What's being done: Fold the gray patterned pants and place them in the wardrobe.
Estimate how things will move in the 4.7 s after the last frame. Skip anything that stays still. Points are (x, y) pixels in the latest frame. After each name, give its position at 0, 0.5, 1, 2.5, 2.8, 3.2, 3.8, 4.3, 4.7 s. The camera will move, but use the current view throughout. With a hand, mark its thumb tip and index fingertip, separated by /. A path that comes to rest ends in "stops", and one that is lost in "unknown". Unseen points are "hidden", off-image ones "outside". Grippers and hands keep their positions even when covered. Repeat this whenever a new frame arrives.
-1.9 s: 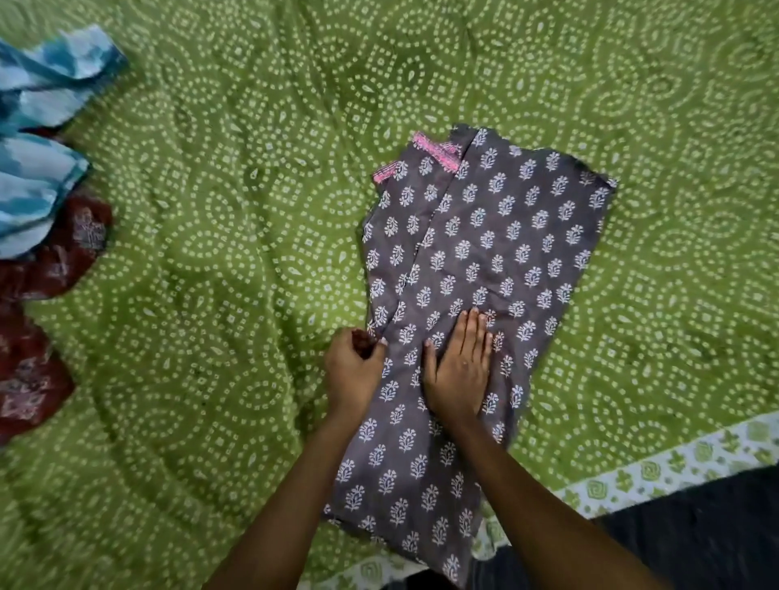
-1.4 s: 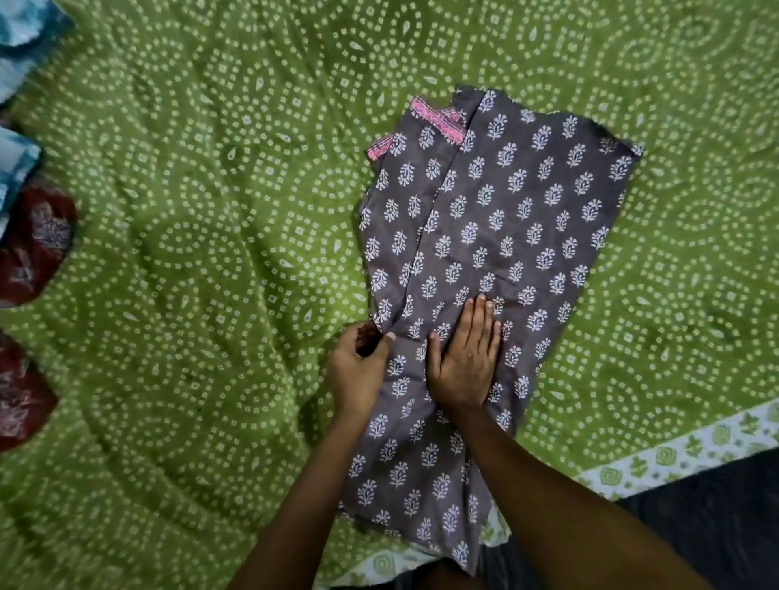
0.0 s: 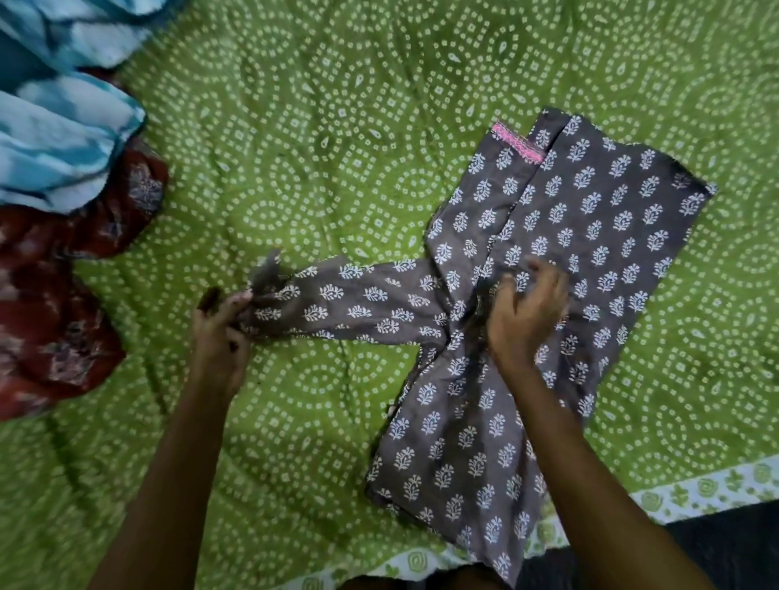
gray patterned garment with pink cuffs: (517, 310) (503, 303) (512, 306) (524, 315) (508, 324) (523, 306) (530, 315) (511, 317) (506, 314)
left hand: (247, 298)/(225, 288) (242, 363)/(237, 338) (210, 287)/(201, 266) (226, 226)/(237, 216) (184, 250)/(202, 254) (214, 265)/(214, 264) (221, 254)/(195, 258) (205, 234)/(190, 231) (201, 257)/(166, 247)
right hand: (509, 275)/(522, 264) (322, 287)/(334, 292) (407, 219)/(444, 199) (360, 284)/(352, 269) (343, 374)/(327, 337) (405, 261)/(409, 242) (447, 254)/(459, 232) (440, 326)/(476, 293) (340, 299)/(381, 250)

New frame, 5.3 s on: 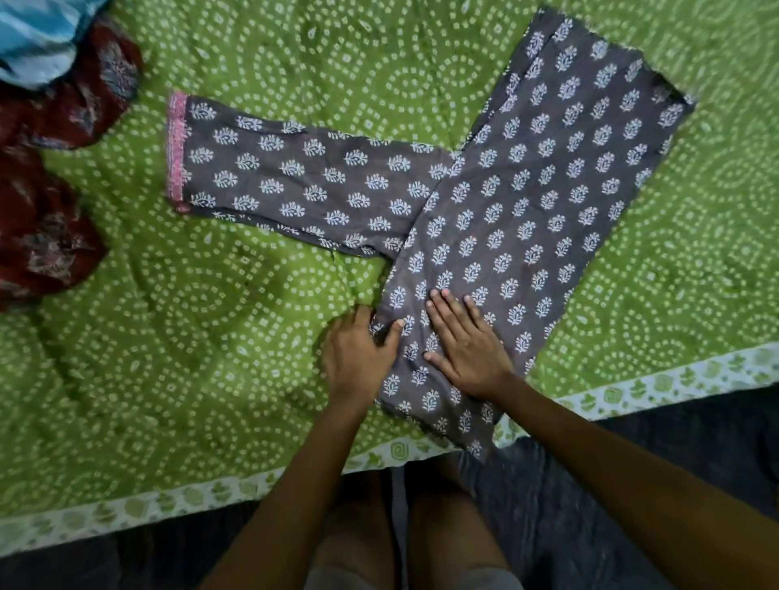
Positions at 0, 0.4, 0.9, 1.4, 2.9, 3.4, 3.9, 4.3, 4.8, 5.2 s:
gray patterned garment with pink cuffs: (499, 225) (496, 228) (497, 230) (494, 225) (503, 245) (509, 228) (516, 229) (515, 231) (518, 231) (543, 203)
left hand: (397, 321)/(367, 314) (371, 348)/(347, 347) (282, 243)/(297, 245) (397, 146)/(401, 150) (477, 183)/(469, 155) (479, 288)/(474, 226) (524, 258)/(532, 225) (511, 293)/(524, 262) (485, 283)/(505, 275) (479, 195)/(496, 219)
right hand: (423, 345)/(432, 296) (434, 406)/(435, 353) (426, 310)/(435, 260) (524, 196)/(490, 199) (611, 333)/(626, 333) (491, 282)/(520, 249) (559, 260)/(567, 240) (520, 286)/(544, 261) (485, 426)/(450, 396) (605, 264)/(591, 265)

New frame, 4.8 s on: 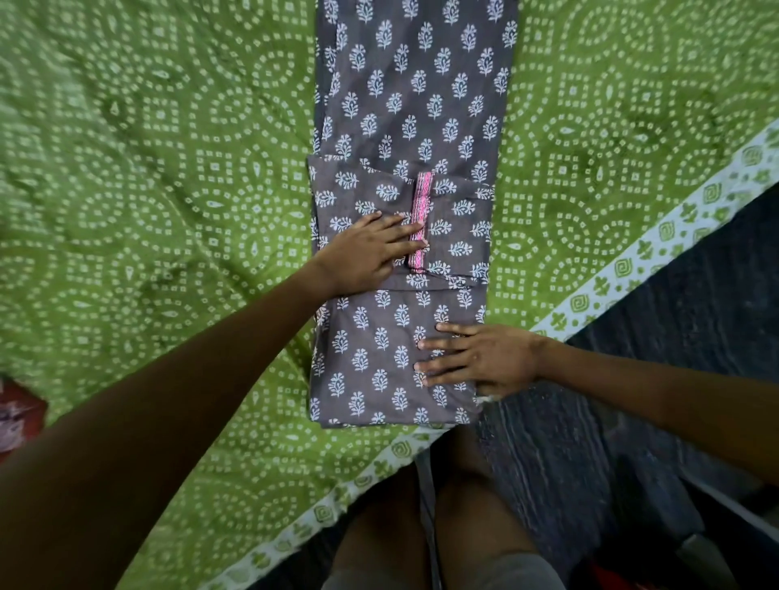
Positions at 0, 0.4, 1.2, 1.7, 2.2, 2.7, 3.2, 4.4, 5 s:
gray patterned garment with pink cuffs: (405, 195) (407, 159) (408, 154) (405, 150) (408, 147) (408, 139) (415, 70) (415, 170) (414, 174)
left hand: (397, 260)/(420, 239) (348, 181)/(378, 194) (327, 234)/(322, 264) (340, 194)/(316, 183) (371, 197)/(374, 157) (326, 194)/(353, 183) (339, 113)/(331, 135) (414, 217)/(399, 181) (423, 218)/(395, 172)
right hand: (467, 390)/(426, 375) (492, 188)/(480, 196) (473, 242)/(475, 264) (483, 200)/(492, 205) (439, 208)/(461, 166) (466, 262)/(441, 230) (477, 121)/(473, 122) (420, 209)/(418, 173) (505, 82)/(515, 60)

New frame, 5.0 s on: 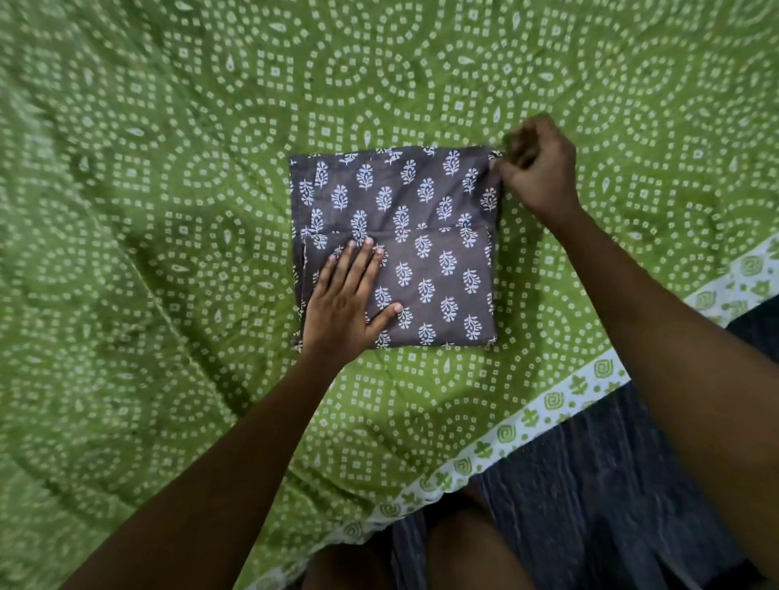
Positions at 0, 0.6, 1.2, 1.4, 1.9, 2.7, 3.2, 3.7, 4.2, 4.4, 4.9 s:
gray patterned garment with pink cuffs: (394, 246) (396, 245) (397, 246) (398, 248) (398, 246) (410, 186) (404, 217) (406, 219) (436, 241) (546, 324) hidden
left hand: (397, 297)/(373, 246) (396, 298)/(374, 248) (354, 238)/(325, 227) (346, 230)/(330, 231) (329, 254)/(344, 246) (330, 189)/(317, 221) (410, 198)/(399, 156) (366, 224)/(303, 225) (346, 215)/(334, 200) (362, 215)/(358, 183) unknown
right hand: (496, 164)/(508, 144) (496, 147)/(494, 157) (444, 248)/(458, 238) (460, 251)/(463, 240) (487, 315)/(449, 282) (503, 172)/(504, 186) (413, 216)/(419, 170) (450, 201)/(507, 199) (521, 247)/(524, 232) (708, 346)/(723, 322) unknown

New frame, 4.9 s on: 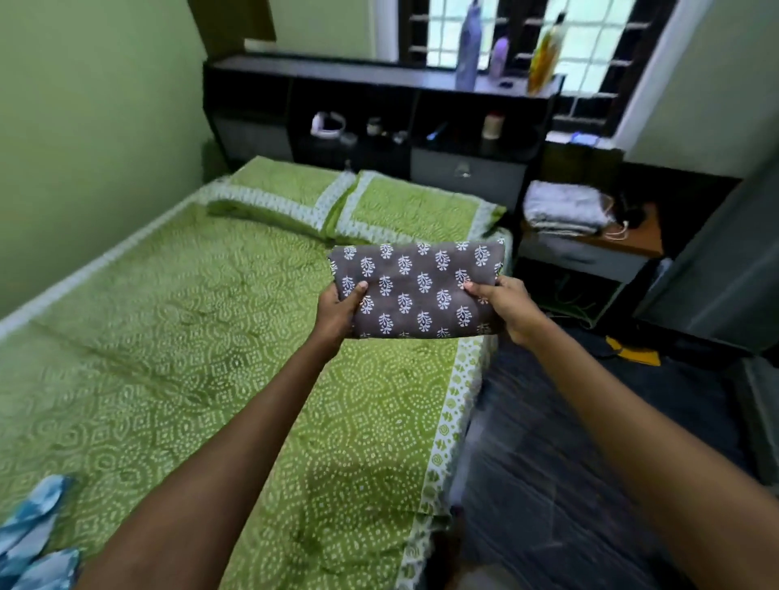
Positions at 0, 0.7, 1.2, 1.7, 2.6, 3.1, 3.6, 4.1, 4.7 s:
gray patterned garment with pink cuffs: (417, 290) (656, 201) outside outside outside outside outside outside outside
left hand: (362, 287)/(362, 282) (590, 178)/(591, 177) (741, 138)/(744, 137) outside outside outside outside outside outside
right hand: (461, 288)/(463, 285) (720, 207)/(720, 205) outside outside outside outside outside outside outside

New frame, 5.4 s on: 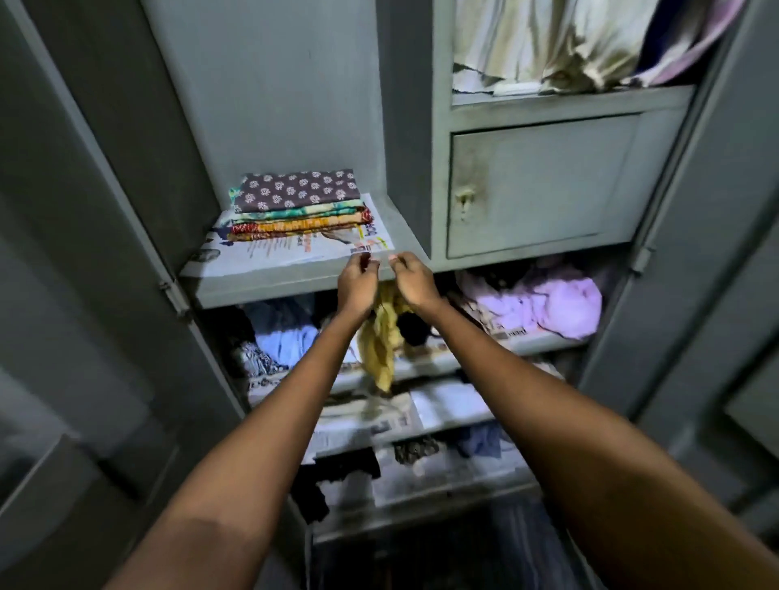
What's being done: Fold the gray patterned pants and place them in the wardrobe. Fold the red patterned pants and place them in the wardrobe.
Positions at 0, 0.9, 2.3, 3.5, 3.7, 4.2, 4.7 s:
left hand: (371, 259)/(369, 255) outside unknown
right hand: (390, 257)/(390, 259) outside unknown

